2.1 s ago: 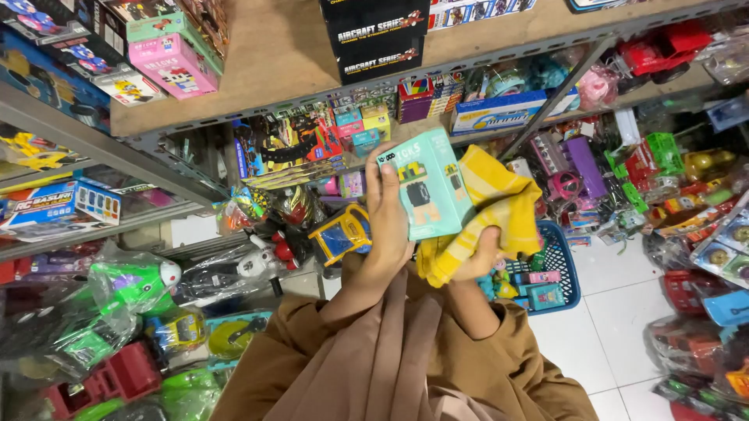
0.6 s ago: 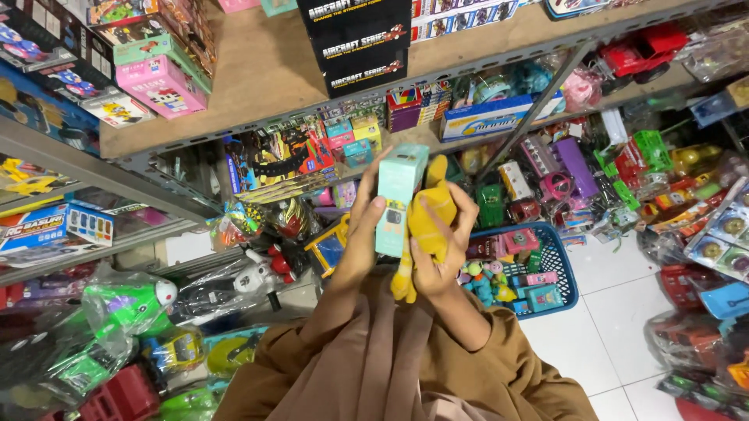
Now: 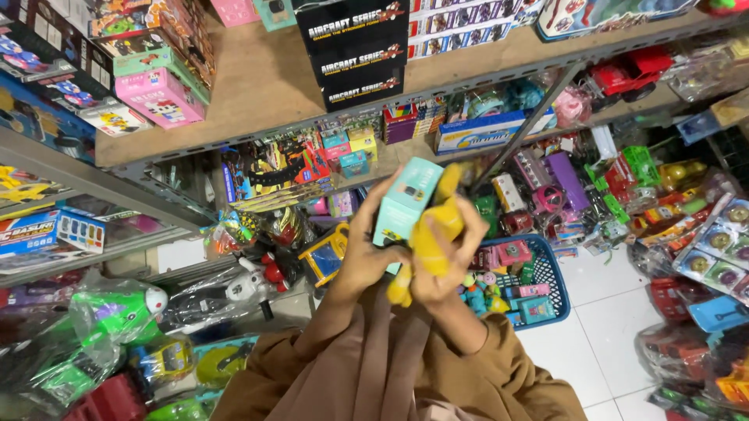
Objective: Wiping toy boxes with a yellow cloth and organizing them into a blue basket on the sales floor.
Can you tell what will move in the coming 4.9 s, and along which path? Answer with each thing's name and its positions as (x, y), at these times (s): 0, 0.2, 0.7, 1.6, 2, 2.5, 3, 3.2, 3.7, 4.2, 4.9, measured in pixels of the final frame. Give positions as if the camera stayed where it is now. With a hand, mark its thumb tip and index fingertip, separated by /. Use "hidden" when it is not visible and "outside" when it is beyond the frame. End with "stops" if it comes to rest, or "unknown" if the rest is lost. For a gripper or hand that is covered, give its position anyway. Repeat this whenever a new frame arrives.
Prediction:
mint green bricks toy box: (406, 202) (413, 244) (379, 229) (336, 161) (341, 147) (348, 168) (365, 187) (341, 160) (333, 170) (337, 180) (331, 154)
yellow striped cloth: (434, 234) (446, 196) (420, 206) (394, 198) (380, 185) (392, 178) (390, 147) (361, 188) (357, 191) (362, 173) (359, 180)
left hand: (417, 256)/(398, 177) (428, 282)/(418, 213) (399, 264)/(390, 184) (325, 159)/(303, 134) (368, 178)/(333, 135) (364, 180)/(331, 145) (351, 172)/(375, 154) (314, 162)/(354, 148) (296, 170)/(339, 155) (314, 180)/(345, 165) (305, 147)/(325, 145)
right hand: (424, 241)/(432, 212) (444, 211)/(436, 171) (404, 215)/(412, 185) (401, 172)/(398, 152) (375, 181)/(381, 140) (392, 166)/(389, 153) (384, 147)/(397, 106) (360, 195)/(356, 162) (353, 198)/(350, 165) (357, 186)/(353, 147) (362, 189)/(353, 151)

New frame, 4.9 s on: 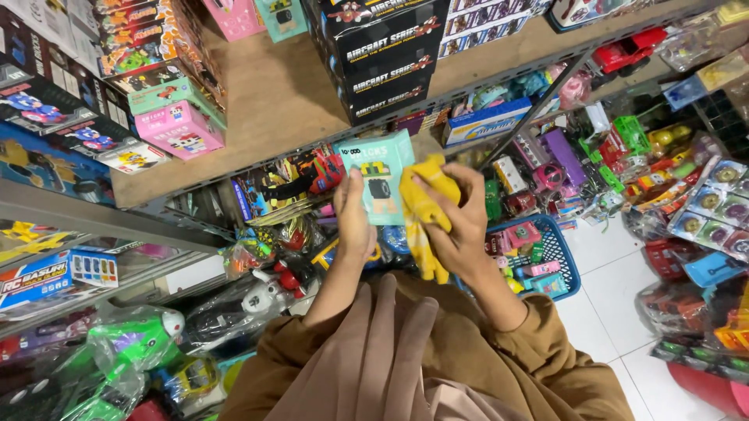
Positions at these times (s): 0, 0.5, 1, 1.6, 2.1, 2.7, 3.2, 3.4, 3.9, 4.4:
mint green bricks toy box: (379, 178) (387, 198) (389, 188) (393, 212) (376, 198) (380, 195) (383, 195) (399, 216) (401, 220) (404, 225)
yellow striped cloth: (427, 208) (420, 224) (428, 212) (436, 182) (418, 193) (429, 200) (435, 214) (449, 198) (449, 194) (449, 201)
left hand: (353, 174)/(371, 169) (342, 186)/(386, 168) (361, 192)/(390, 177) (384, 207)/(406, 194) (386, 224)/(395, 193) (363, 184)/(378, 187) (357, 183)/(377, 180) (384, 197)/(396, 191) (379, 201)/(393, 201) (392, 201)/(398, 189)
right hand: (427, 215)/(421, 180) (416, 231)/(412, 202) (419, 222)/(418, 189) (425, 201)/(425, 157) (405, 214)/(402, 173) (424, 198)/(423, 166) (433, 219)/(430, 188) (442, 199)/(445, 164) (442, 195)/(447, 162) (443, 196)/(448, 173)

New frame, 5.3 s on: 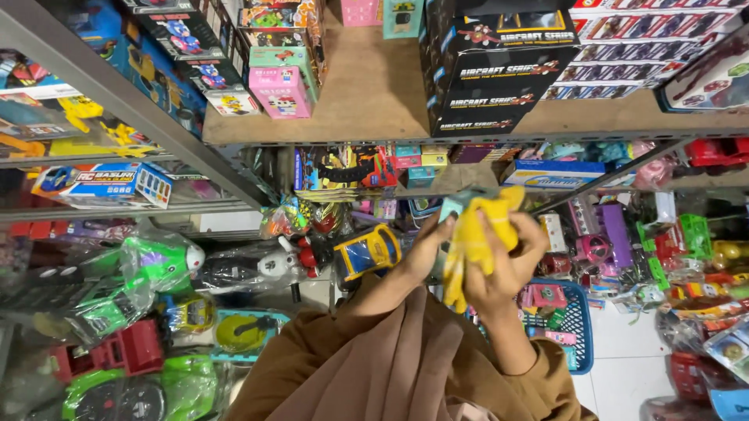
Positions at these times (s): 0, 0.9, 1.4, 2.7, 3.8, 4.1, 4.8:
mint green bricks toy box: (451, 222) (438, 201) (412, 201) (432, 226) (412, 207) (418, 240) (401, 221)
yellow striped cloth: (480, 240) (440, 240) (433, 252) (493, 227) (427, 262) (457, 229) (436, 249)
left hand: (450, 220)/(467, 203) (410, 220)/(440, 219) (382, 199)/(418, 190) (403, 210)/(447, 197) (376, 214)/(411, 199) (399, 220)/(433, 222) (367, 214)/(407, 194)
right hand: (484, 238)/(495, 212) (437, 255)/(445, 221) (414, 265)/(418, 230) (487, 232)/(507, 196) (409, 283)/(412, 247) (451, 238)/(459, 199) (430, 261)/(430, 236)

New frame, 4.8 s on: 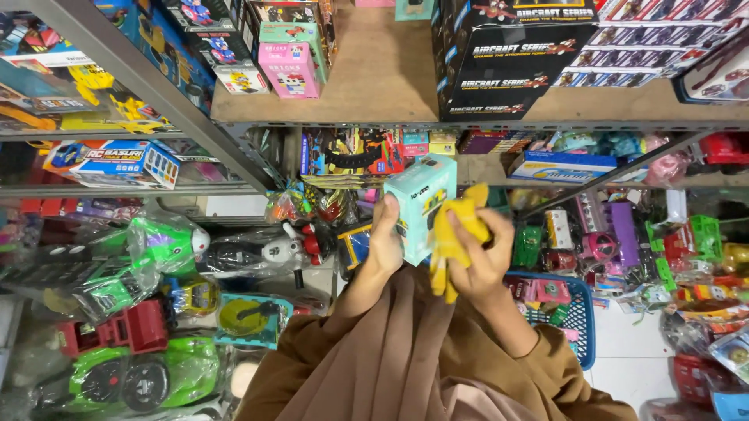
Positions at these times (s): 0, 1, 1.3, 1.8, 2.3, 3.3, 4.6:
mint green bricks toy box: (419, 205) (437, 220) (449, 208) (435, 194) (404, 180) (459, 217) (445, 200)
yellow striped cloth: (454, 234) (487, 206) (500, 210) (471, 230) (445, 233) (510, 225) (479, 211)
left hand: (385, 196)/(425, 177) (402, 208)/(438, 196) (437, 229)/(443, 167) (448, 241)/(437, 159) (396, 186)/(402, 162) (447, 207)/(449, 190) (444, 216)/(435, 155)
right hand: (447, 246)/(448, 220) (476, 216)/(484, 182) (499, 203)/(506, 184) (470, 248)/(451, 210) (435, 242)/(442, 221) (503, 217)/(511, 194) (465, 201)/(471, 177)

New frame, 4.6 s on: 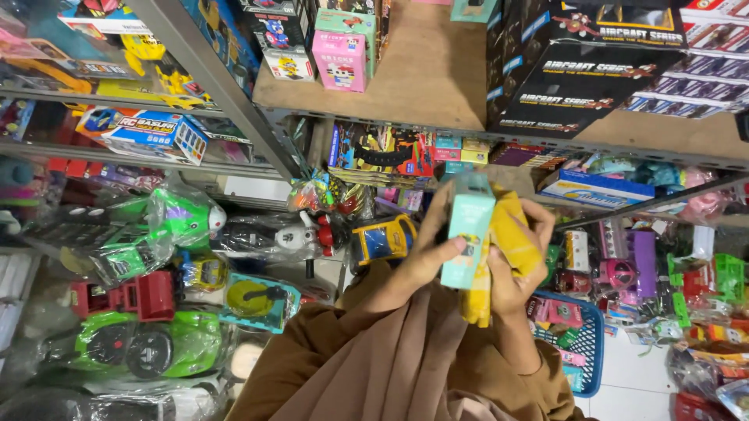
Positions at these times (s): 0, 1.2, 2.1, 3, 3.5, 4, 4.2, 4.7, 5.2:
mint green bricks toy box: (467, 232) (454, 118) outside outside hidden hidden hidden hidden hidden
yellow striped cloth: (501, 248) (477, 225) (493, 234) (501, 250) (545, 291) (547, 376) (536, 391) (535, 390) (516, 372)
left hand: (462, 245)/(462, 179) (481, 150)/(426, 95) outside (465, 17)/outside (522, 224)/(523, 222) (548, 274)/(547, 271) (562, 278)/(558, 279) (536, 270)/(532, 272) (530, 291)/(531, 279)
right hand: (488, 235)/(497, 211) (497, 198)/(482, 187) (514, 219)/(508, 204) (524, 240)/(512, 224) (580, 301)/(574, 273) (571, 392)/(564, 371) (554, 402)/(549, 388) (551, 404)/(551, 393) (528, 376)/(525, 379)

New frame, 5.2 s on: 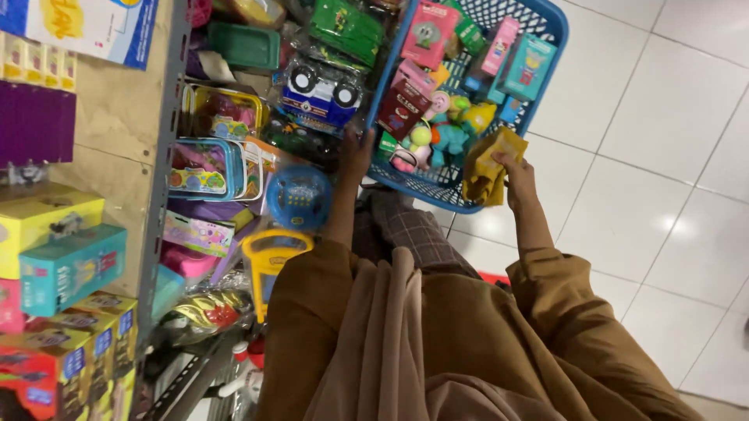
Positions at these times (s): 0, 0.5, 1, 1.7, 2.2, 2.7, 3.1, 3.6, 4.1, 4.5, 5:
yellow striped cloth: (491, 167) (500, 152) (498, 141) (487, 140) (485, 137) (481, 138) (484, 135) (480, 134) (464, 143) (457, 146) (449, 136)
yellow bricks toy box: hidden hidden hidden hidden hidden hidden hidden (354, 34) (415, 79) stops
maroon bricks toy box: (401, 110) (401, 110) (401, 110) (401, 110) (401, 110) (401, 110) (401, 110) (401, 110) (379, 107) (376, 111) (395, 133)
light pink bricks toy box: (413, 81) (413, 81) (413, 81) (413, 81) (413, 81) (413, 81) (413, 81) (413, 81) (413, 81) (413, 81) (400, 93)
left hand: (373, 132)/(356, 119) (390, 155)/(374, 150) (384, 77)/(387, 59) (378, 85)/(379, 64) (357, 104)/(354, 84) (368, 64)/(362, 44) (381, 41)/(373, 25) (342, 48)/(319, 27) (385, 103)/(365, 69) (400, 136)/(356, 89) (401, 152)/(386, 106)
right hand: (499, 155)/(502, 152) (503, 141)/(510, 138) (502, 130)/(513, 127) (488, 129)/(501, 129) (487, 125)/(500, 125) (482, 127)/(493, 127) (486, 123)/(497, 123) (481, 124)/(494, 124) (463, 134)/(480, 131) (457, 138)/(475, 134) (452, 139)/(464, 137)

